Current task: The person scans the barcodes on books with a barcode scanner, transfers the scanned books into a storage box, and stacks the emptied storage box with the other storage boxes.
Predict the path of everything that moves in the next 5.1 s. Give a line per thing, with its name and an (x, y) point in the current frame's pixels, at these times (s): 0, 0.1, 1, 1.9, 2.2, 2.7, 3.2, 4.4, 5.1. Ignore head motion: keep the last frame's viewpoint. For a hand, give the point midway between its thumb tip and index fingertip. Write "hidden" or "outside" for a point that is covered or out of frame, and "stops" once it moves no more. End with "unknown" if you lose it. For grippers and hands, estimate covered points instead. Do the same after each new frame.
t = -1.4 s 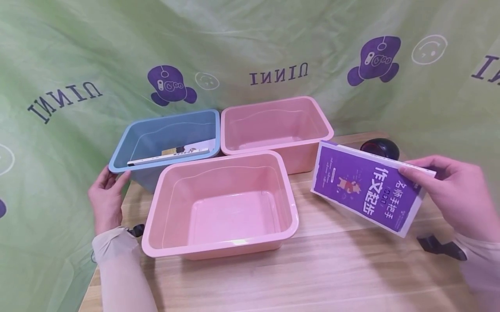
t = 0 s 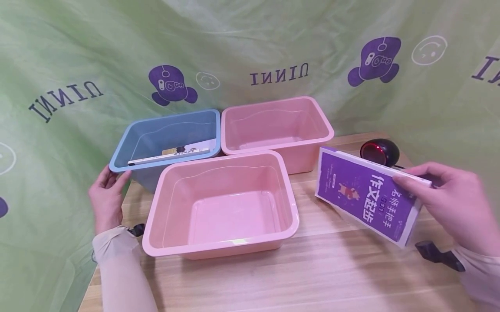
purple book: (370, 195) (365, 192) (305, 135) (174, 116) (162, 131) (158, 146) (163, 152) (184, 150) (184, 150)
left hand: (119, 166) (119, 166) (119, 165) (119, 165) (119, 165) (119, 165) (118, 165) (105, 168) (149, 210)
right hand: (400, 179) (397, 177) (342, 113) (192, 90) (172, 105) (169, 133) (185, 148) (201, 133) (289, 191)

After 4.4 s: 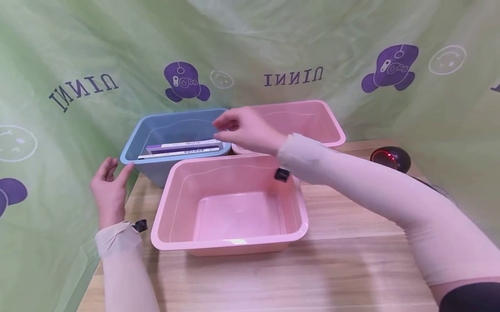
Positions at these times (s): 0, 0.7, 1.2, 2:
left hand: (117, 160) (158, 204) (169, 228) (154, 230)
right hand: (213, 132) (298, 194) (293, 218) (310, 210)

